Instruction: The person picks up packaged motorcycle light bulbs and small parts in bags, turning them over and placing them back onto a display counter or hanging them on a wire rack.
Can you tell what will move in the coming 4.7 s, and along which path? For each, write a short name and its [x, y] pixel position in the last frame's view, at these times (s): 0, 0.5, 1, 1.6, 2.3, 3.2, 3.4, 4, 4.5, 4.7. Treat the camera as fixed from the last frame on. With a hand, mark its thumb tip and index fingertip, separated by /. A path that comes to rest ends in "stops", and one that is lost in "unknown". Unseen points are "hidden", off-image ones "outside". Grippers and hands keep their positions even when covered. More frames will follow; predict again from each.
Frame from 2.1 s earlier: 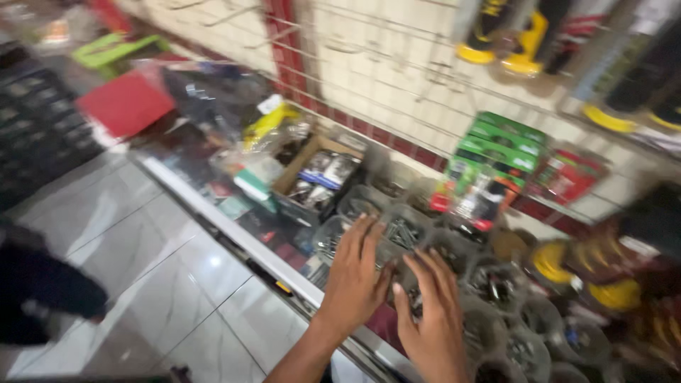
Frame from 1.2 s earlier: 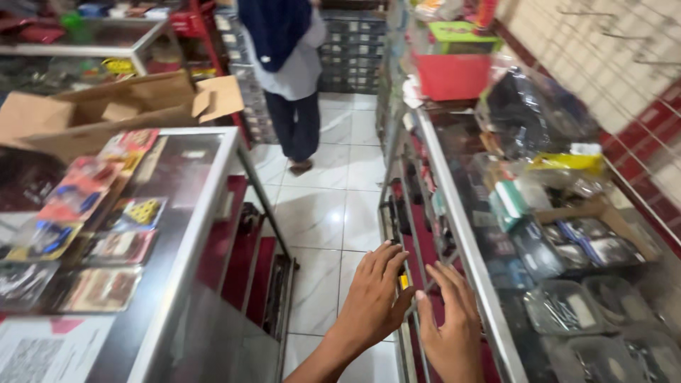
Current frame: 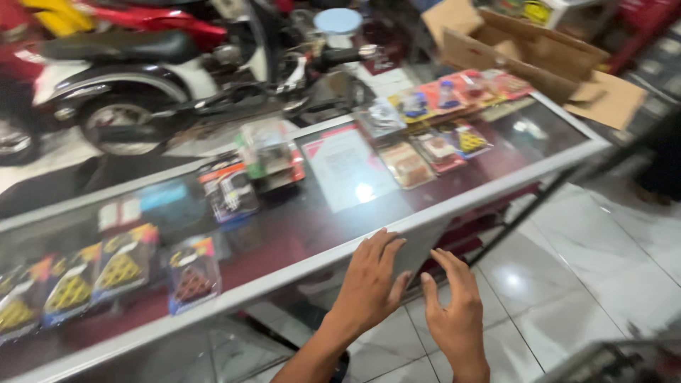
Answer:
black and orange Osram LED bulb pack: [229, 191] [229, 191] [229, 191] [257, 190] [244, 198] [339, 262] [373, 274] [508, 346] outside outside
left hand: [406, 277]/[402, 241] [329, 277]/[312, 249] [294, 259]/[275, 230] [277, 220]/[242, 199] [256, 219]/[241, 207] [336, 273]/[343, 267] [368, 282]/[376, 279] [481, 337]/[489, 338] outside outside
right hand: [426, 275]/[434, 251] [346, 280]/[347, 252] [306, 269]/[303, 242] [280, 216]/[288, 189] [270, 223]/[272, 206] [363, 275]/[360, 272] [394, 283]/[392, 283] [516, 358]/[513, 356] outside outside

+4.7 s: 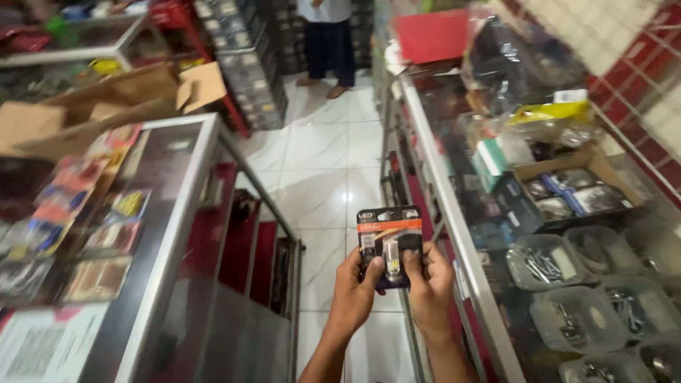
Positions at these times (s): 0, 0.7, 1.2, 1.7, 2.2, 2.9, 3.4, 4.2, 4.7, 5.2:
black and orange Osram LED bulb pack: [390, 247] [500, 236] [538, 243] [637, 256] outside outside outside outside outside outside
left hand: [381, 256]/[387, 253] [482, 233]/[486, 230] [518, 228]/[514, 229] [614, 229]/[595, 230] outside outside outside outside outside outside
right hand: [408, 249]/[403, 254] [512, 253]/[516, 243] [543, 259]/[554, 254] [642, 276]/[666, 274] outside outside outside outside outside outside

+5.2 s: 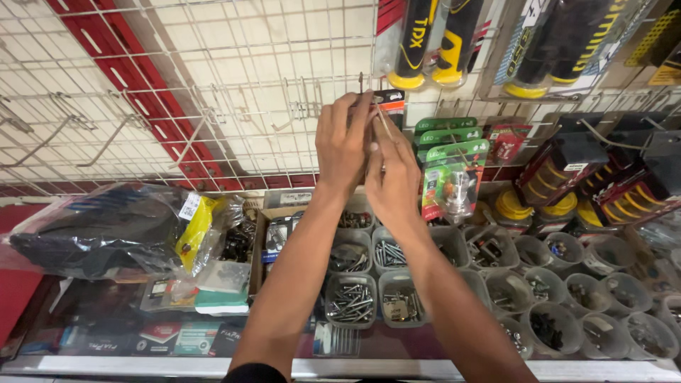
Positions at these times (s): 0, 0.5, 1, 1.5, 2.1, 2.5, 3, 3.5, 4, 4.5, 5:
black and orange Osram LED bulb pack: [381, 122] [374, 125] [374, 124] [371, 133] [371, 133] [371, 133] [371, 133] hidden hidden hidden hidden
left hand: [371, 114]/[369, 91] [360, 140]/[355, 110] [362, 143]/[357, 115] [358, 196]/[352, 161] [362, 286]/[350, 246] [346, 333]/[322, 304] outside outside unknown
right hand: [378, 148]/[378, 116] [366, 160]/[373, 126] [365, 163]/[375, 132] [373, 204]/[377, 169] [373, 279]/[369, 244] [351, 327]/[340, 294] outside outside unknown

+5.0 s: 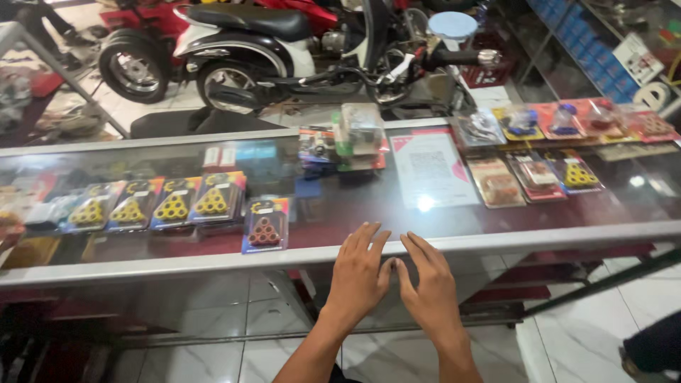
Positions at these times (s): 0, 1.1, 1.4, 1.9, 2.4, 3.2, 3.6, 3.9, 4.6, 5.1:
black and orange Osram LED bulb pack: [318, 147] [318, 147] [323, 142] [327, 137] [320, 135] [338, 174] [344, 200] [350, 211] [429, 257] [523, 340]
left hand: [389, 262]/[386, 232] [333, 186]/[325, 161] [321, 156]/[315, 148] [323, 157]/[311, 149] [312, 155]/[308, 154] [331, 184]/[331, 182] [339, 210]/[342, 206] [346, 222]/[351, 219] [424, 258]/[435, 263] [508, 329]/[523, 333]
right hand: [399, 262]/[404, 236] [339, 187]/[341, 168] [325, 174]/[322, 152] [321, 172]/[319, 147] [317, 165]/[317, 144] [355, 186]/[354, 180] [365, 211]/[364, 212] [372, 228]/[371, 227] [452, 277]/[444, 274] [539, 363]/[526, 362]

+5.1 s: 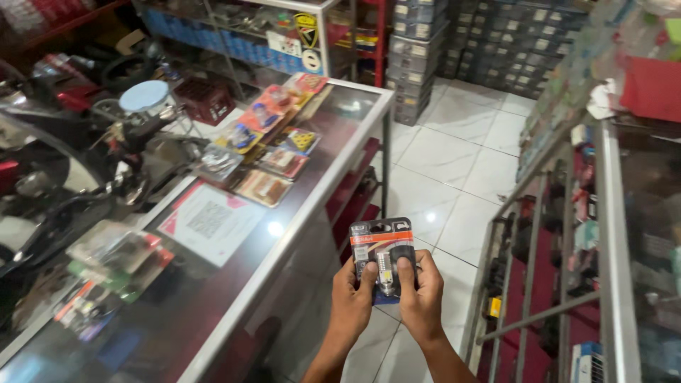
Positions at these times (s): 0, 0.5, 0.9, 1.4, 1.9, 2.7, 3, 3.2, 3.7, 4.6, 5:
black and orange Osram LED bulb pack: [383, 260] [480, 256] [538, 253] [588, 259] outside outside outside outside hidden hidden hidden
left hand: [374, 261]/[381, 253] [463, 257]/[471, 253] [518, 253]/[526, 251] [564, 261]/[580, 262] outside outside outside outside outside outside outside
right hand: [402, 259]/[398, 266] [496, 260]/[489, 264] [551, 266]/[543, 271] [597, 289]/[585, 289] outside outside outside outside outside unknown

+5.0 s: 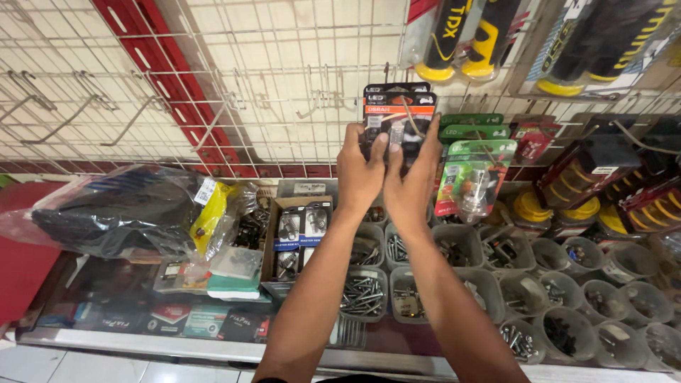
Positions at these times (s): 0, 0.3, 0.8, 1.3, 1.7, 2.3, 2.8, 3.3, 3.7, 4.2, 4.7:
black and orange Osram LED bulb pack: [399, 128] [399, 128] [397, 130] [397, 131] [398, 131] [399, 147] [399, 147] [399, 147] hidden hidden hidden
left hand: [384, 136]/[367, 133] [384, 136]/[365, 132] [380, 138]/[365, 135] [377, 146]/[366, 145] [376, 151]/[365, 148] [365, 216]/[358, 185] [369, 274]/[354, 237] [292, 360]/[265, 336] outside outside unknown
right hand: [396, 149]/[438, 117] [393, 149]/[440, 114] [390, 151]/[433, 108] [388, 158]/[422, 119] [384, 169]/[416, 130] [382, 224]/[384, 187] [379, 273]/[365, 239] [302, 358]/[281, 330] outside outside outside

